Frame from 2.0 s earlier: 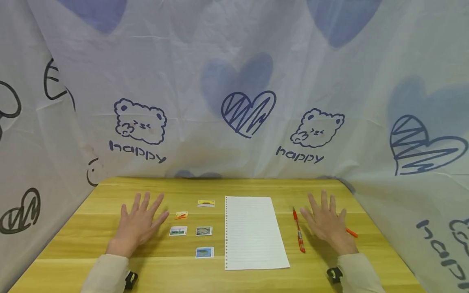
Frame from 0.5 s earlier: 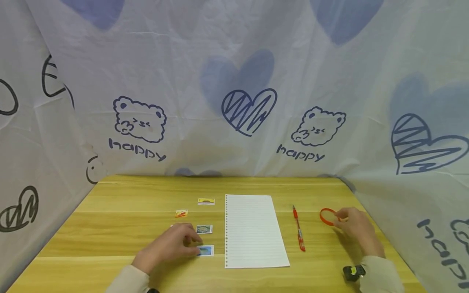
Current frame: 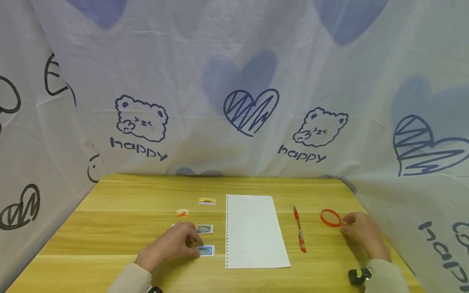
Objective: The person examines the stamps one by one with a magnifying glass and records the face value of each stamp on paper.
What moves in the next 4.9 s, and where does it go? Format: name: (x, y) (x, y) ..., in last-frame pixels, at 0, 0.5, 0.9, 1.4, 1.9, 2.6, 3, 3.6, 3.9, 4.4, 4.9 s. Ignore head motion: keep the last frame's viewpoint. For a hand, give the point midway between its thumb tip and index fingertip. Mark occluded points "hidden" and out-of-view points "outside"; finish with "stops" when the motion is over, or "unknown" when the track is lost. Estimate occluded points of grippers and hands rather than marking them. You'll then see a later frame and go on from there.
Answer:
orange-red magnifying glass: (338, 222) (339, 223) (339, 224) (336, 223) (332, 220) (307, 216) (294, 216) (276, 218) (270, 219) (261, 221) (252, 224)
right hand: (336, 220) (338, 224) (340, 226) (339, 225) (336, 222) (312, 216) (299, 215) (283, 215) (278, 216) (269, 217) (260, 219)

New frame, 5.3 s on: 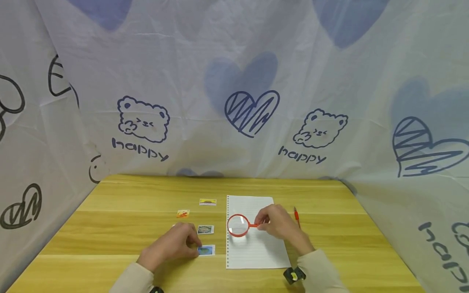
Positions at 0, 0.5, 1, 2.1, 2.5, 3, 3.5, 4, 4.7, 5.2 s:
orange-red magnifying glass: (247, 225) (241, 229) (234, 234) (226, 243) (223, 244) (223, 244) (223, 243) (226, 243) (251, 230) (276, 219)
right hand: (254, 222) (249, 225) (243, 229) (235, 235) (233, 235) (233, 236) (233, 236) (235, 234) (258, 225) (283, 216)

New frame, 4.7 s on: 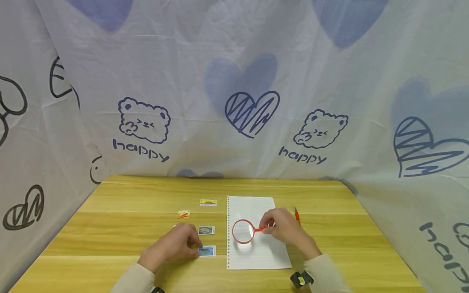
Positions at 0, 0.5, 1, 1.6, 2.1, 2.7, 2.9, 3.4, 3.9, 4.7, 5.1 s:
orange-red magnifying glass: (252, 230) (277, 220) (296, 216) (312, 214) (326, 213) (333, 215) (335, 217) (336, 219) (336, 224) (336, 226) (337, 227)
right hand: (259, 226) (284, 217) (300, 216) (316, 214) (329, 214) (336, 216) (338, 217) (338, 220) (339, 224) stops

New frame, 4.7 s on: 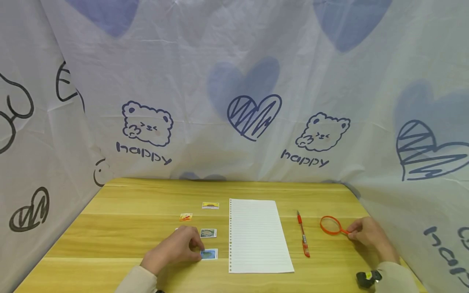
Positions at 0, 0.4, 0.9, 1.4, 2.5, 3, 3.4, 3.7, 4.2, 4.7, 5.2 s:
left hand: (203, 249) (203, 249) (203, 249) (203, 249) (218, 225) (227, 221) (230, 223) stops
right hand: (341, 229) (343, 230) (342, 231) (343, 232) (317, 215) (301, 218) (296, 221) stops

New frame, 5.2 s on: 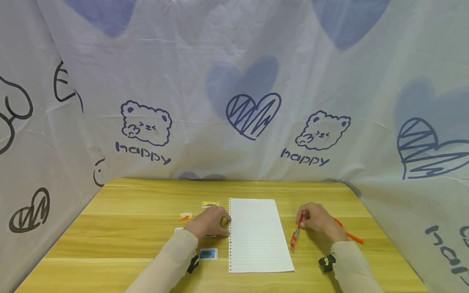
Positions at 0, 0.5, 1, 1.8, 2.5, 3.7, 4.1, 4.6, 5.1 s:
red pen: (298, 230) (295, 214) (288, 200) (277, 192) (261, 197) (255, 199) stops
right hand: (295, 219) (291, 212) (283, 205) (267, 198) (248, 204) (242, 206) stops

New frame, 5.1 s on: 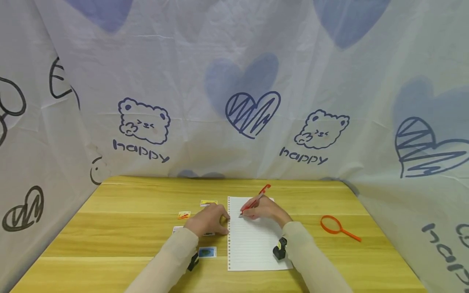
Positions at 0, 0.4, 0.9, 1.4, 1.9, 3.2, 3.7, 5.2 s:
red pen: (255, 199) (258, 198) (257, 199) (257, 198) (261, 196) (276, 204) (282, 210) (297, 229)
right hand: (242, 208) (243, 205) (243, 206) (243, 205) (246, 203) (263, 201) (272, 202) (289, 215)

